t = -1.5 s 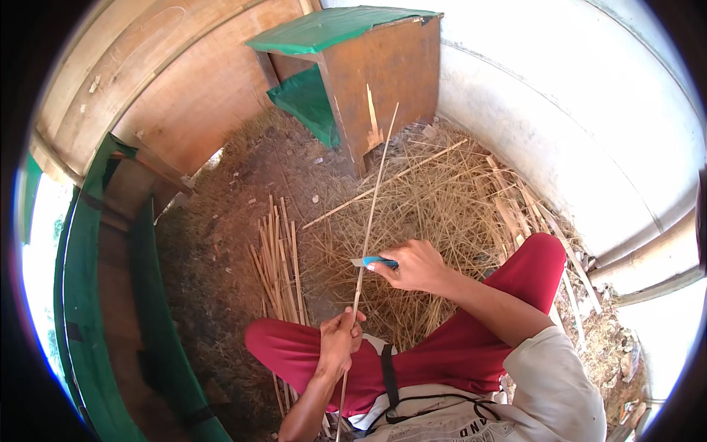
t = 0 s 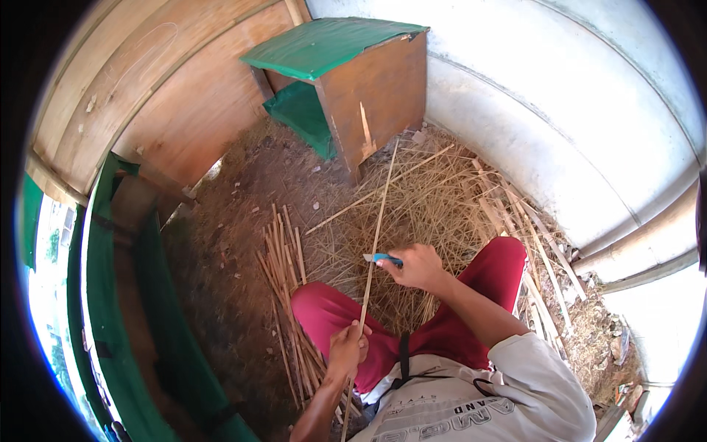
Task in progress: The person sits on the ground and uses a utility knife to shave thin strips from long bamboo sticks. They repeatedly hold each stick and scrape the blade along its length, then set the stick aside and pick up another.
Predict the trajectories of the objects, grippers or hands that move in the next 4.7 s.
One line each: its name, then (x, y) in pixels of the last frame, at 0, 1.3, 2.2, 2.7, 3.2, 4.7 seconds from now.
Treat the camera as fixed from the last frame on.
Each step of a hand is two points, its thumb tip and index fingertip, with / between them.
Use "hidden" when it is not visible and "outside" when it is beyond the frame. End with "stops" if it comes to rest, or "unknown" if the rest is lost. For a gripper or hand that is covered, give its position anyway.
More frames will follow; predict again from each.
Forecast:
blue utility knife: (384, 259) (398, 274) (412, 201) (424, 196) (431, 187) (416, 242)
long flat bamboo stick: (368, 290) (381, 299) (371, 304) (377, 302) (394, 302) (396, 283)
left hand: (355, 322)/(368, 333) (364, 336)/(377, 350) (339, 384)/(353, 395) (336, 394)/(347, 403) (352, 372)/(358, 374) (375, 328)/(387, 341)
right hand: (381, 263)/(393, 259) (396, 278)/(406, 274) (412, 204)/(424, 210) (428, 194)/(441, 201) (425, 189)/(435, 200) (411, 249)/(420, 248)

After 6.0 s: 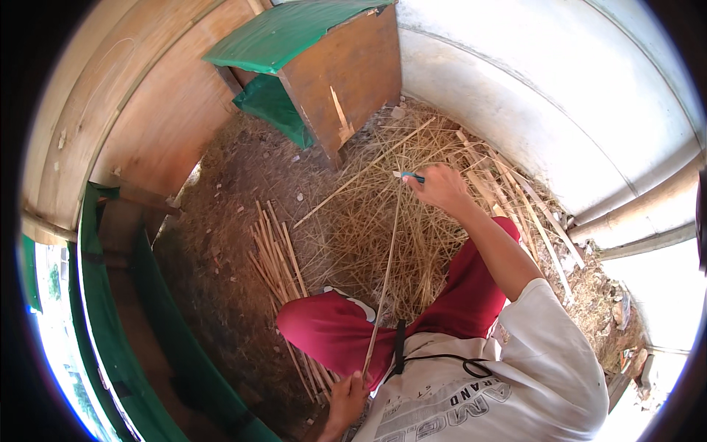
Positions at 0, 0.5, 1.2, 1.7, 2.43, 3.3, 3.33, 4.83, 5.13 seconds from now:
blue utility knife: (412, 177) (428, 165) (389, 269) (378, 272) (373, 266) (387, 272) (387, 265) hidden (432, 155)
long flat bamboo stick: (382, 298) (363, 294) (376, 251) (363, 263) (357, 259) (375, 260) (376, 257) (364, 294) (333, 283)
left hand: (356, 373)/(369, 384) (328, 391)/(342, 401) (367, 305)/(382, 311) (358, 315)/(373, 324) (354, 314)/(366, 321) (366, 318)/(380, 325) (367, 318)/(381, 326) (320, 381)/(320, 385) (290, 331)/(286, 325)
right hand: (408, 180)/(422, 185) (425, 165)/(441, 175) (388, 276)/(396, 266) (377, 279)/(385, 269) (373, 273)/(379, 263) (386, 278)/(394, 270) (389, 271)/(397, 262) (440, 173)/(455, 176) (421, 170)/(436, 173)

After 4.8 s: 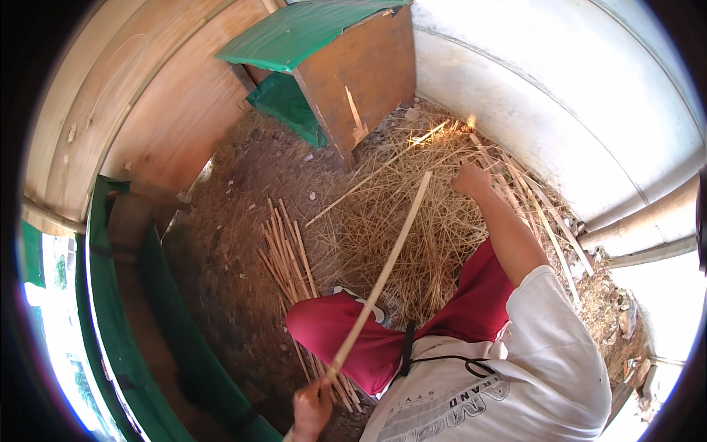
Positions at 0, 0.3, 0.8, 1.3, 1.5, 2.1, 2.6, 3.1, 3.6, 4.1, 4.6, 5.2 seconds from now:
blue utility knife: hidden (443, 158) (418, 207) (435, 174) (435, 150) (388, 128) (430, 148) (424, 153) (421, 151) (401, 180) (406, 215) (418, 212)
long flat bamboo stick: (373, 296) (343, 285) (362, 232) (350, 173) (339, 138) (369, 93) (393, 127) (404, 167) (407, 151) (400, 133) (386, 181) (403, 234)
left hand: (327, 382)/(327, 385) (299, 331)/(295, 326) (330, 265)/(321, 252) (297, 288)/(269, 277) (307, 328)/(308, 323) (319, 284)/(305, 274) (383, 274)/(367, 269) (361, 298)/(343, 296) (363, 301)/(350, 298) (364, 290)/(358, 292) (369, 305)/(378, 318) (389, 318)/(389, 329)
right hand: (451, 176)/(466, 179) (432, 173)/(447, 177) (424, 210)/(420, 195) (429, 179)/(436, 169) (419, 162)/(429, 148) (349, 138)/(365, 144) (401, 150)/(395, 145) (401, 144)/(390, 155) (402, 137)/(393, 163) (379, 187)/(377, 195) (418, 221)/(423, 220) (431, 212)/(437, 213)

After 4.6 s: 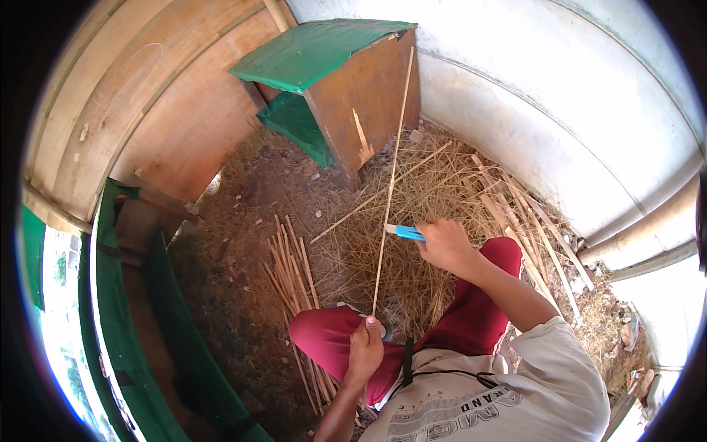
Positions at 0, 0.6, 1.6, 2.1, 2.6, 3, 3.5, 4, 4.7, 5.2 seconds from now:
blue utility knife: (409, 232) (420, 230) (429, 194) (419, 217) (455, 166) (485, 160) (436, 187) (427, 182) (422, 187) (421, 208)
long flat bamboo stick: (390, 199) (406, 250) (394, 252) (395, 263) (403, 279) (374, 309) (383, 258) (405, 226) (395, 218) (400, 197)
left hand: (371, 317)/(380, 330) (390, 330)/(390, 341) (367, 356)/(364, 364) (372, 358)/(371, 367) (354, 395)/(349, 404) (336, 409)/(337, 421) (353, 372)/(357, 389) (377, 325)/(386, 335) (379, 324)/(382, 331) (388, 321)/(390, 327)
right hand: (419, 238)/(425, 237) (433, 230)/(438, 231) (444, 208)/(446, 209) (432, 218)/(436, 221) (467, 170)/(467, 169) (487, 164)/(490, 163) (423, 188)/(432, 212) (411, 189)/(412, 200) (401, 192)/(404, 199) (402, 216)/(401, 221)

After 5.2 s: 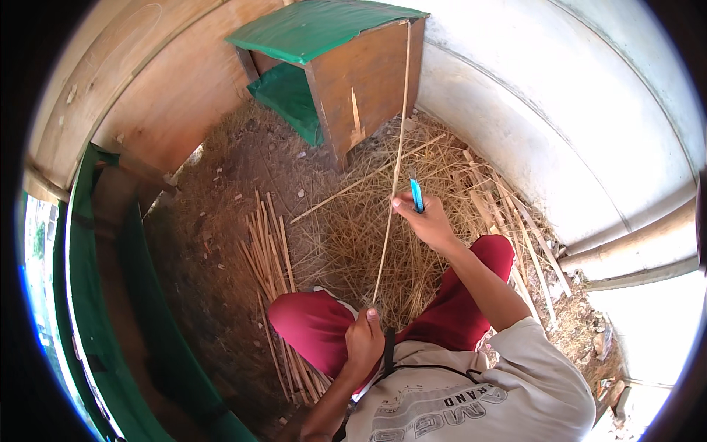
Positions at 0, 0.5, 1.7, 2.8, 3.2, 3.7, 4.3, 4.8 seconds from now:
blue utility knife: (416, 196) (406, 208) (396, 241) (387, 230) (417, 181) (456, 157) (399, 228) (397, 242)
long flat bamboo stick: (395, 182) (393, 178) (382, 245) (371, 267) (385, 257) (359, 263) (370, 237) (383, 252)
left hand: (373, 310)/(374, 316) (376, 310)/(372, 315) (370, 295)/(375, 313) (367, 308)/(366, 320) (358, 336)/(356, 345) (326, 356)/(326, 368) (352, 327)/(354, 326) (364, 339)/(367, 349)
right hand: (397, 201)/(394, 207) (385, 218)/(386, 216) (411, 239)/(416, 239) (404, 225)/(409, 226) (429, 179)/(432, 182) (462, 171)/(464, 173) (408, 236)/(411, 235) (413, 246)/(418, 244)

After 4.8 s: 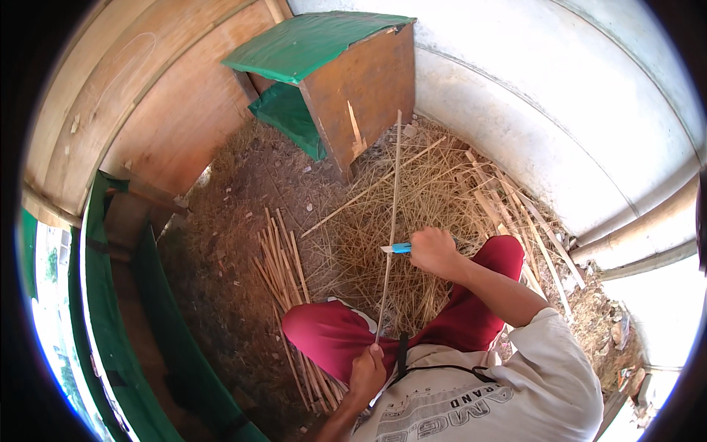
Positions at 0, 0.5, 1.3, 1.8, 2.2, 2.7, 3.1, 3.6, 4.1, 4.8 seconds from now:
blue utility knife: (402, 249) (416, 201) (421, 176) (422, 175) (411, 177) (393, 250) (390, 248) (409, 210) (418, 193) (433, 180)
long flat bamboo stick: (389, 260) (388, 295) (376, 293) (393, 255) (383, 261) (373, 262) (373, 274) (385, 292) (379, 306) (358, 288)
left hand: (374, 345)/(378, 355) (367, 381)/(363, 389) (344, 387)/(360, 402) (375, 342)/(374, 343) (386, 305)/(376, 317) (389, 294)/(371, 308) (386, 309)/(377, 314) (385, 338)/(376, 342) (370, 380)/(359, 384) (364, 367)/(344, 369)
right hand: (418, 252)/(423, 250) (428, 202)/(431, 203) (413, 180)/(423, 197) (401, 176)/(400, 186) (392, 178)/(401, 198) (403, 251)/(408, 252) (406, 246)/(410, 246) (418, 211)/(423, 214) (432, 194)/(436, 195) (430, 194)/(436, 198)

